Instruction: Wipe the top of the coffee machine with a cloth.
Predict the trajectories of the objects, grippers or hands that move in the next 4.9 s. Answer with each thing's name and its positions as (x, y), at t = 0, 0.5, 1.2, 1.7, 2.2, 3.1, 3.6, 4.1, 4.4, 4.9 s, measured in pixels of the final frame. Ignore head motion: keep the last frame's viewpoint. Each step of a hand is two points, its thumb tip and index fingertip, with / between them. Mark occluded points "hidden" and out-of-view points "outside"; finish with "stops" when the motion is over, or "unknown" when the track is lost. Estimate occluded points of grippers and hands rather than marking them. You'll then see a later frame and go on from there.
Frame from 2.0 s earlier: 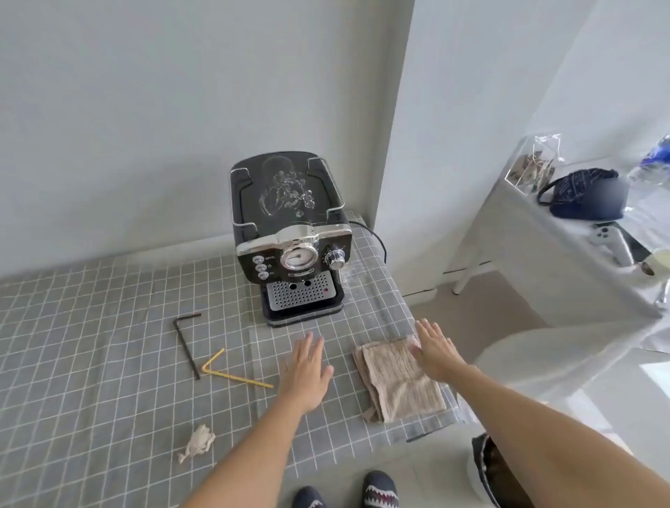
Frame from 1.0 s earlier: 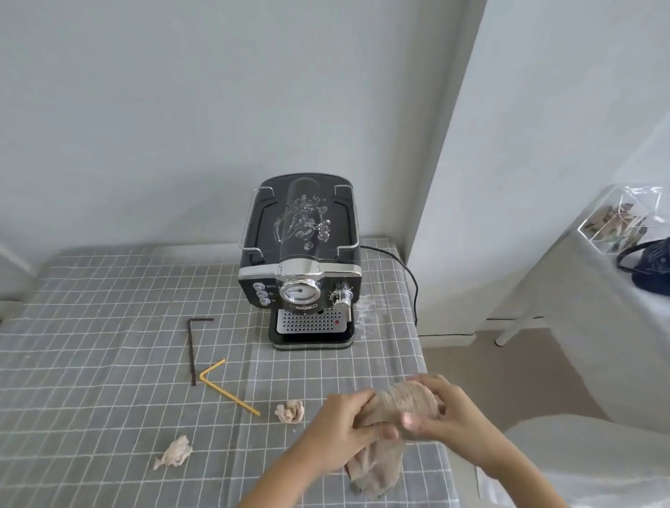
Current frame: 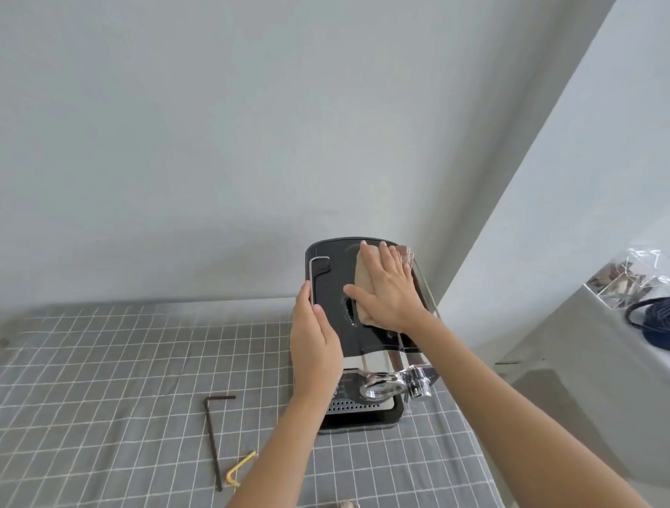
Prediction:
beige cloth: (375, 281) (377, 308) (374, 311) (403, 272) (376, 303) (375, 270) (389, 347) (427, 310) (414, 293) (430, 299)
left hand: (315, 304)/(307, 279) (314, 307)/(315, 292) (313, 307)/(313, 292) (316, 308)/(315, 291) (312, 307)/(311, 290) (312, 307)/(315, 292) stops
right hand: (346, 282)/(363, 241) (363, 315)/(359, 280) (350, 327)/(342, 323) (421, 226)/(405, 239) (347, 305)/(382, 262) (358, 265)/(359, 244) (369, 345)/(380, 367) (399, 301)/(394, 309) (403, 275)/(406, 298) (398, 287)/(390, 292)

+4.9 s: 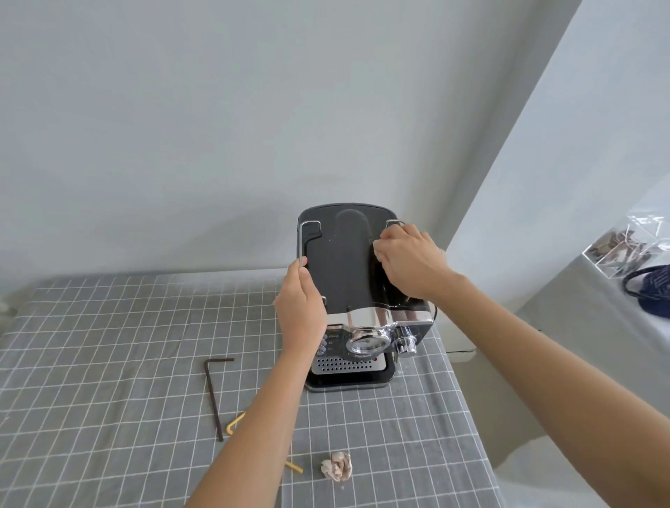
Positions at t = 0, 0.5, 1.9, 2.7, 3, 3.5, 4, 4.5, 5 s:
beige cloth: (417, 261) (433, 267) hidden (344, 216) (365, 260) (436, 382) (428, 394) (428, 394) (426, 309)
left hand: (297, 269)/(306, 257) (296, 270)/(304, 257) (299, 269)/(300, 253) (299, 269)/(300, 252) (299, 269)/(301, 252) (303, 271)/(296, 255) (345, 378)/(327, 343) (437, 347)/(425, 345) (328, 246)/(310, 237)
right hand: (385, 250)/(378, 256) (384, 257)/(380, 261) (334, 241)/(333, 248) (335, 230)/(347, 222) (358, 278)/(362, 273) (442, 354)/(440, 358) (477, 373)/(476, 387) (446, 394)/(434, 377) (379, 261)/(398, 251)

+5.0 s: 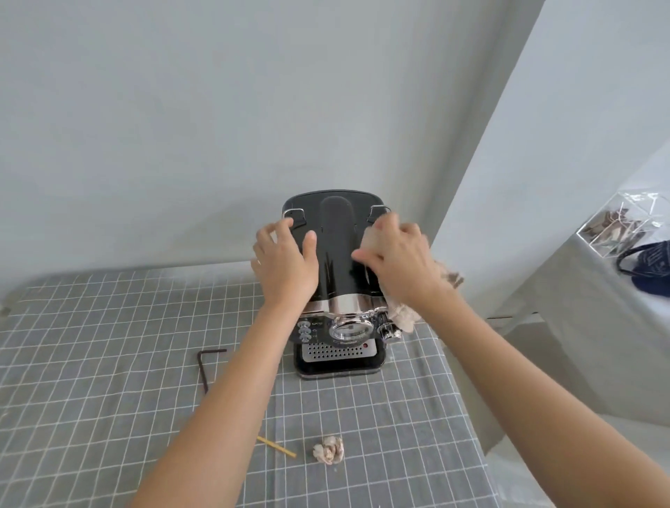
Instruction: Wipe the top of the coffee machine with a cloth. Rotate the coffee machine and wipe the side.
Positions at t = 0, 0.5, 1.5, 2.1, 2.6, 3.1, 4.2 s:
beige cloth: (408, 293) (399, 305) (450, 402) (424, 417) (424, 417) (424, 417) (440, 408)
black coffee machine: (340, 285) (340, 285) (340, 285) (348, 289) (334, 285) (318, 280) (373, 289)
left hand: (308, 234)/(291, 226) (281, 259)/(285, 228) (281, 242)/(281, 220) (281, 242)/(287, 247) (277, 234)/(282, 236) (308, 198)/(312, 200) (406, 264)/(392, 232)
right hand: (358, 247)/(379, 236) (394, 284)/(376, 290) (454, 357)/(443, 357) (405, 233)/(402, 248) (399, 243)/(401, 264) (335, 281)/(331, 289) (442, 414)/(431, 427)

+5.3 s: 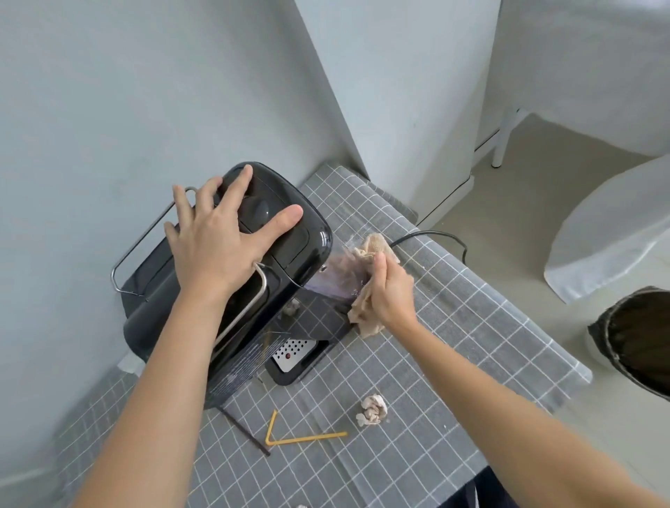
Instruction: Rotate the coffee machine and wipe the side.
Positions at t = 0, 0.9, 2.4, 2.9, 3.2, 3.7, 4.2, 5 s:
beige cloth: (368, 285) (353, 276) (360, 299) (384, 345) (394, 327) (386, 349) (389, 335) (375, 322)
left hand: (294, 210)/(245, 167) (290, 205)/(244, 168) (278, 198)/(239, 169) stops
right hand: (382, 253)/(366, 275) (344, 271)/(368, 244) (342, 345)/(361, 297) (385, 318)/(381, 316) (367, 319)/(372, 280) (375, 346)/(363, 337) (361, 341)/(367, 308) (371, 320)/(388, 287)

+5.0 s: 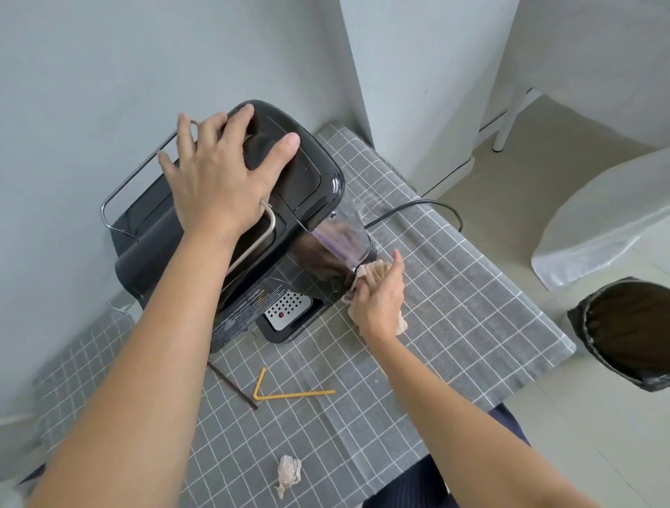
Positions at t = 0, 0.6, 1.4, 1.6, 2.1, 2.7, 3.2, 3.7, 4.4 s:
beige cloth: (372, 288) (391, 296) (379, 299) (381, 301) (392, 301) (371, 301) (363, 249) (352, 198) (373, 215)
right hand: (368, 285)/(388, 254) (362, 282)/(380, 253) (374, 300)/(366, 278) (368, 297)/(365, 287) (386, 301)/(371, 273) (362, 297)/(361, 274) (364, 227)/(374, 203) (365, 184)/(339, 175) (360, 191)/(336, 169)

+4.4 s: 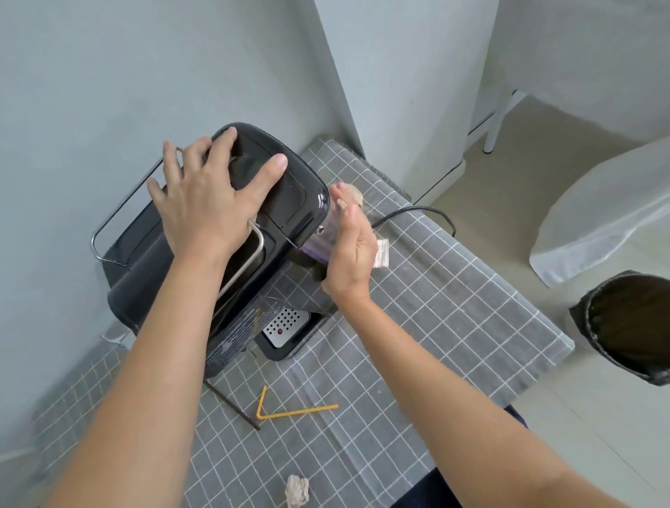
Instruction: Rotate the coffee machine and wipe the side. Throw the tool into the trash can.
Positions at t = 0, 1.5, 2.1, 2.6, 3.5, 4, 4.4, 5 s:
beige cloth: (366, 228) (421, 314) stops
black coffee machine: (232, 251) (234, 271) (223, 230) (235, 241) stops
dark brown bent straw: (230, 403) (230, 403) (230, 403) (230, 403) (230, 403) (222, 398) (223, 398) (387, 356)
yellow bent straw: (290, 413) (290, 413) (290, 413) (290, 413) (290, 413) (288, 413) (300, 377) (638, 285)
left hand: (277, 158)/(231, 131) (130, 188)/(147, 199) (95, 251)/(99, 251) (117, 262)/(127, 263) (306, 499)/(302, 477) (232, 414)/(232, 421) (242, 419)/(244, 436) (411, 388)/(419, 417)
right hand: (350, 207)/(326, 187) (229, 273)/(219, 288) (221, 111)/(216, 124) (240, 129)/(237, 153) (441, 446)/(408, 423) (316, 402)/(313, 397) (325, 398)/(333, 395) (642, 323)/(635, 332)

